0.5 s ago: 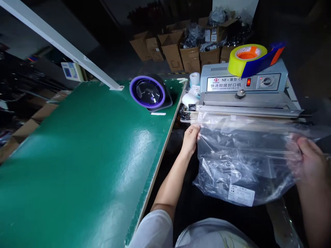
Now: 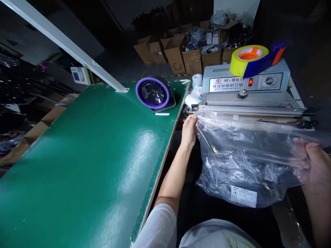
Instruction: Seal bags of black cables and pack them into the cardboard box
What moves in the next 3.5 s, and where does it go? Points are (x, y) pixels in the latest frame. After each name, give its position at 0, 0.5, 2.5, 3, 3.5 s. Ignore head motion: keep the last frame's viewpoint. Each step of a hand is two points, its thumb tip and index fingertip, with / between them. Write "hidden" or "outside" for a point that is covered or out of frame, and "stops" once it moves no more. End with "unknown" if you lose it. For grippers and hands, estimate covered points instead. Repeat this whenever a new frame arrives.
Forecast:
clear plastic bag of black cables: (246, 164) (245, 159) outside outside (279, 228)
left hand: (197, 115)/(197, 120) (196, 119)/(201, 119) outside/(169, 232) (212, 214)/(208, 185) (198, 175)/(205, 173)

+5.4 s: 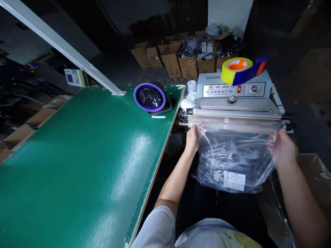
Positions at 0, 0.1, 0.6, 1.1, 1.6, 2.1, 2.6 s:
right hand: (282, 130)/(271, 131) (280, 130)/(270, 130) (273, 129)/(267, 130) unknown

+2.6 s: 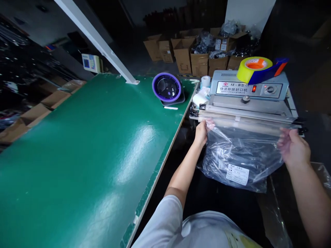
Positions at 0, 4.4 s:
clear plastic bag of black cables: (241, 156) (277, 231)
left hand: (204, 119)/(211, 119) (259, 217)/(246, 202)

